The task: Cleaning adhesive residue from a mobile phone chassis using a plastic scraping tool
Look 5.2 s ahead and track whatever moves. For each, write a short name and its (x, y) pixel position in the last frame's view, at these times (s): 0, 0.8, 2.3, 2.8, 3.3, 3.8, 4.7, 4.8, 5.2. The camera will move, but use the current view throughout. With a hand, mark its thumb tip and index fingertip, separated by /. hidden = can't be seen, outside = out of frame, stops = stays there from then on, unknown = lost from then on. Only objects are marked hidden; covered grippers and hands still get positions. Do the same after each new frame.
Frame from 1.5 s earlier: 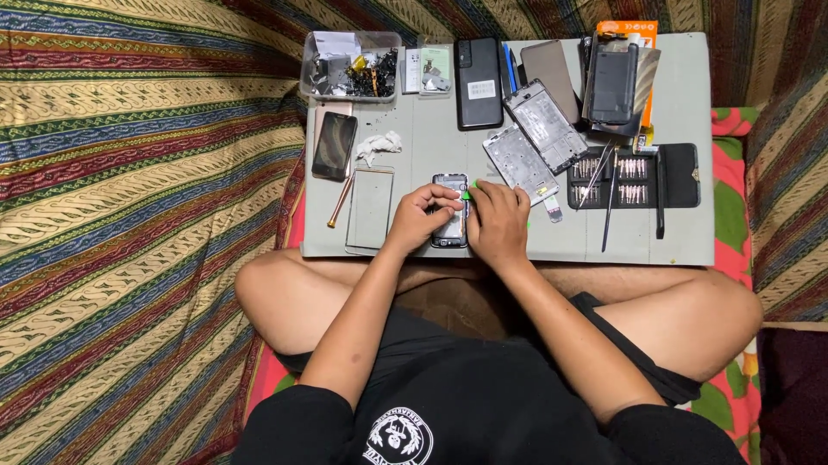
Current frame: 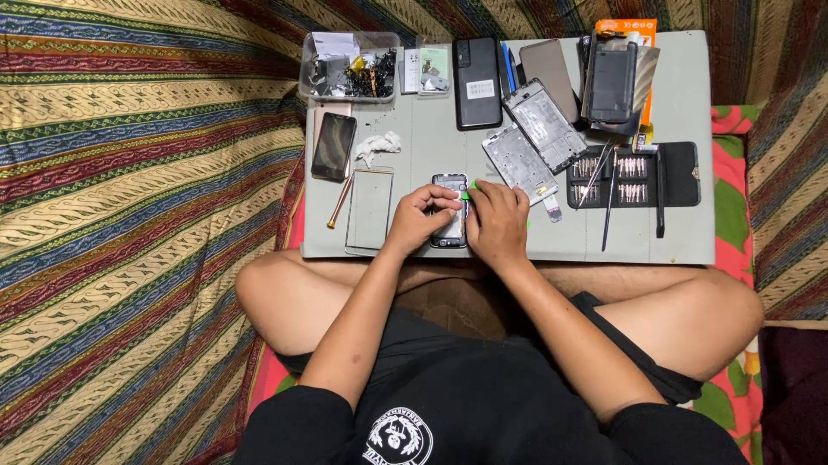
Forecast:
green plastic scraper: (474, 192) (473, 193) (474, 192) (485, 193) (479, 195) (449, 201) (451, 202) (460, 206) (510, 203)
black-edged phone chassis: (448, 211) (448, 211) (449, 210) (451, 211) (451, 196) (448, 195) (447, 193) (447, 193) (435, 183)
left hand: (454, 216)/(458, 196) (451, 215)/(456, 196) (447, 212)/(455, 197) (447, 220)/(448, 195) (462, 234)/(442, 184) (456, 233)/(438, 180) (458, 230)/(439, 179) (458, 231)/(439, 179) (447, 217)/(426, 176)
right hand: (471, 204)/(469, 191) (470, 205)/(468, 191) (473, 204)/(468, 190) (483, 202)/(482, 189) (483, 201)/(483, 191) (463, 213)/(451, 206) (462, 209)/(454, 201) (471, 212)/(463, 205) (503, 213)/(519, 193)

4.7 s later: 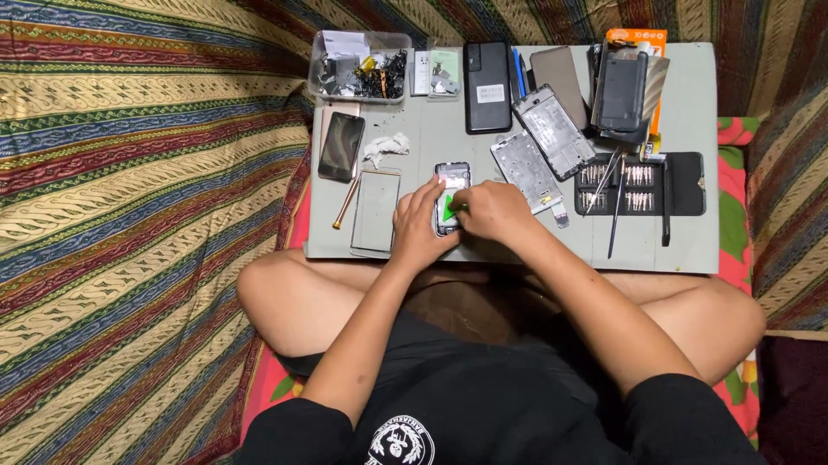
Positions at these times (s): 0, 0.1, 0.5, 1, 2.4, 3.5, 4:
green plastic scraper: (457, 207) (465, 210) (515, 208) (536, 192) (490, 202) (472, 173) (473, 176)
black-edged phone chassis: (453, 198) (453, 197) (441, 188) (431, 176) (420, 160) stops
white and silver phone chassis: (525, 173) (525, 173) (525, 173) (522, 170) (479, 194) stops
left hand: (463, 235)/(444, 184) (463, 235)/(444, 183) (452, 222)/(432, 180) (454, 213)/(436, 195) (448, 186)/(444, 173) (459, 222)/(463, 193) (460, 225)/(461, 187)
right hand: (468, 214)/(460, 206) (477, 217)/(468, 210) (509, 218)/(524, 198) (518, 211)/(548, 186) (497, 214)/(493, 203) (471, 191)/(479, 176) (478, 191)/(482, 178)

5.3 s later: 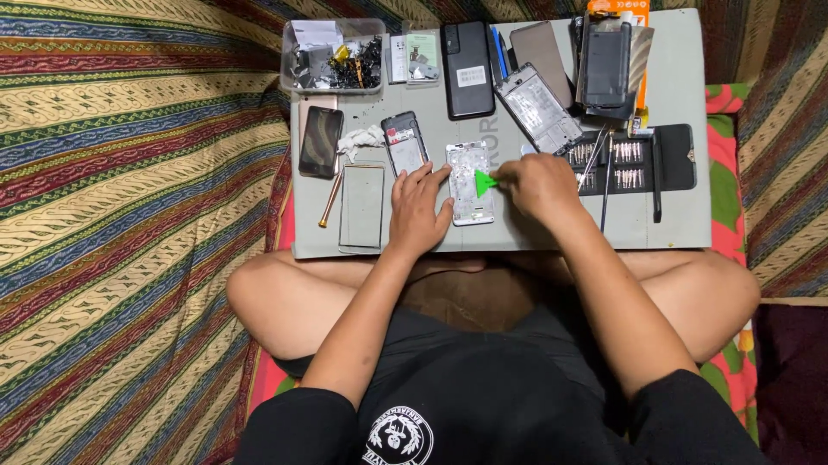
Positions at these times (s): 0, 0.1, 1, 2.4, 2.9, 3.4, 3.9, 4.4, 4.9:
green plastic scraper: (493, 182) (489, 173) (468, 163) (465, 163) (495, 163) (500, 201) (464, 205) (463, 166) (494, 166)
left hand: (450, 200)/(448, 170) (456, 209)/(448, 170) (472, 230)/(452, 170) stops
right hand: (513, 184)/(501, 181) (502, 174)/(496, 173) (480, 163)/(475, 158) (477, 165)/(474, 161) (508, 166)/(503, 163) (519, 208)/(508, 196) (483, 207)/(469, 198) (480, 166)/(469, 162) (512, 165)/(501, 162)

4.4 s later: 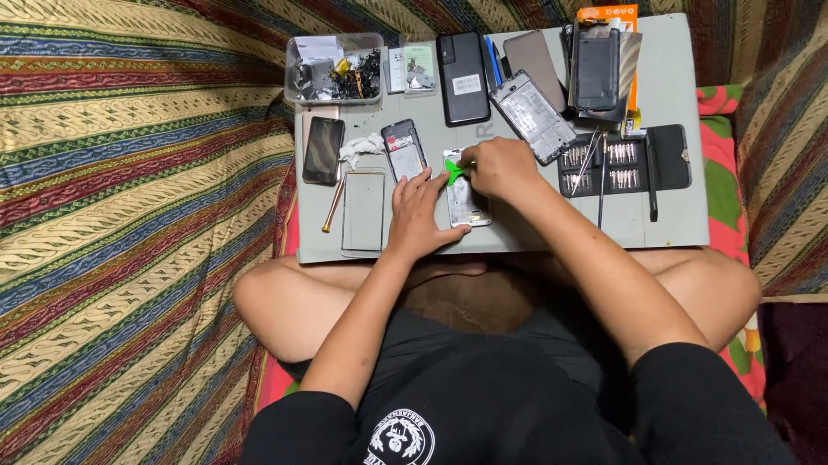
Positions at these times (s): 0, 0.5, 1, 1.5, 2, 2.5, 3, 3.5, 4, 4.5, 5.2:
green plastic scraper: (462, 171) (492, 170) (491, 193) (471, 180) (464, 173) (494, 166) (484, 163) (473, 168) (498, 166) (489, 171) (493, 184)
right hand: (479, 171)/(468, 167) (510, 169)/(499, 166) (514, 199)/(503, 196) (491, 181)/(483, 179) (483, 171)/(473, 168) (512, 165)/(502, 160) (500, 164)/(490, 159) (488, 166)/(480, 162) (512, 165)/(508, 162) (501, 170)/(495, 166) (505, 182)/(498, 179)

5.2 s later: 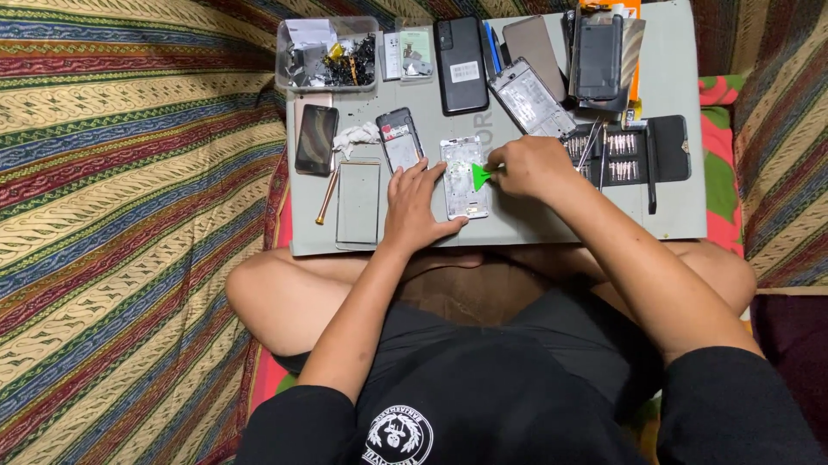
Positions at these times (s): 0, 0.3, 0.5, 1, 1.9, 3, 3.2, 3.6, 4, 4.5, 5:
green plastic scraper: (490, 176) (497, 177) (500, 177) (492, 181) (500, 193) (476, 201) (490, 199) (465, 196) (480, 197) (477, 180) (502, 163)
right hand: (503, 174)/(496, 171) (508, 178)/(506, 174) (512, 178)/(510, 174) (507, 182)/(501, 176) (516, 195)/(509, 187) (486, 206)/(483, 199) (502, 205)/(499, 200) (479, 202)/(473, 195) (491, 202)/(487, 194) (487, 192)/(482, 166) (478, 174)/(490, 165)

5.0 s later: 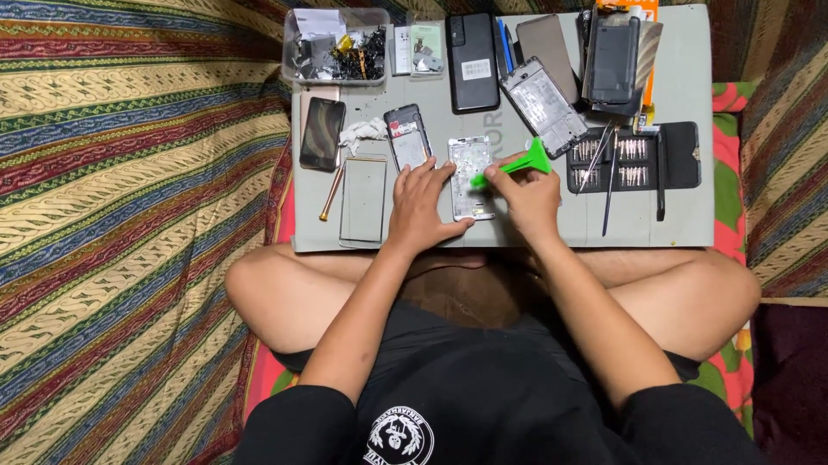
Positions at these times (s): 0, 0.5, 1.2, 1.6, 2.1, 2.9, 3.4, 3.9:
green plastic scraper: (512, 167) (490, 153) (491, 151) (493, 151) (481, 161) (477, 172) stops
right hand: (487, 176)/(499, 168) (467, 150)/(476, 150) (472, 143)/(481, 149) (473, 143)/(480, 151) (456, 152)/(467, 154) (455, 156)/(465, 165) (458, 158)/(468, 171) (464, 157)/(473, 170)

